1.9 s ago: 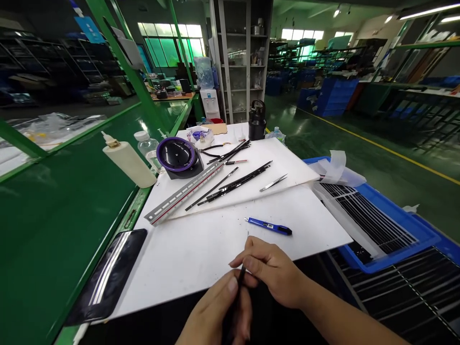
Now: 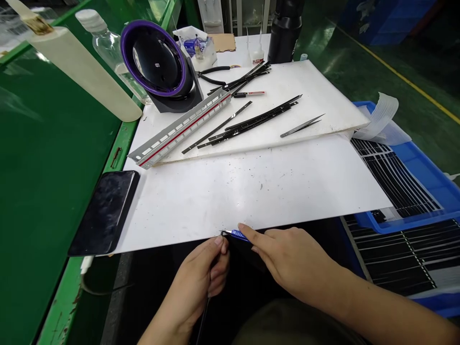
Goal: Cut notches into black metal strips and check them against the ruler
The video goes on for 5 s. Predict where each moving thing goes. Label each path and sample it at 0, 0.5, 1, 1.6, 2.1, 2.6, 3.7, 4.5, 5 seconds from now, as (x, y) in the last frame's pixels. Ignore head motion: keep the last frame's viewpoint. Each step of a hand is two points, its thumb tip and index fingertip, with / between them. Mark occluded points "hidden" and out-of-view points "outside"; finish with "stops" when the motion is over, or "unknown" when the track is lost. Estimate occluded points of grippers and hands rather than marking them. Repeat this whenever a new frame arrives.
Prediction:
blue utility knife: (246, 238) (245, 237) (245, 237) (249, 237) (247, 237) (262, 228) (247, 239) stops
right hand: (257, 247)/(239, 227) (262, 248)/(240, 227) (266, 252)/(241, 228) (260, 250)/(241, 229) (265, 253)/(241, 229) (268, 240)/(253, 217) (265, 257)/(239, 231) (263, 259)/(240, 231) (262, 254)/(239, 229)

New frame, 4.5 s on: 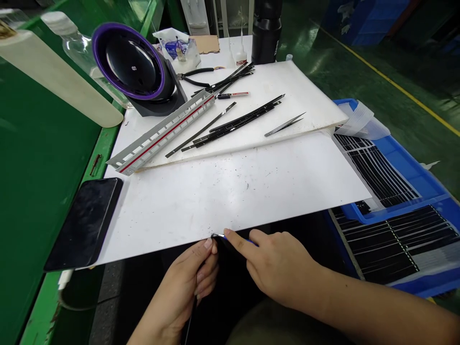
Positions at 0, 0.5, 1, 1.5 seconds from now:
blue utility knife: (236, 241) (234, 241) (244, 244) (238, 242)

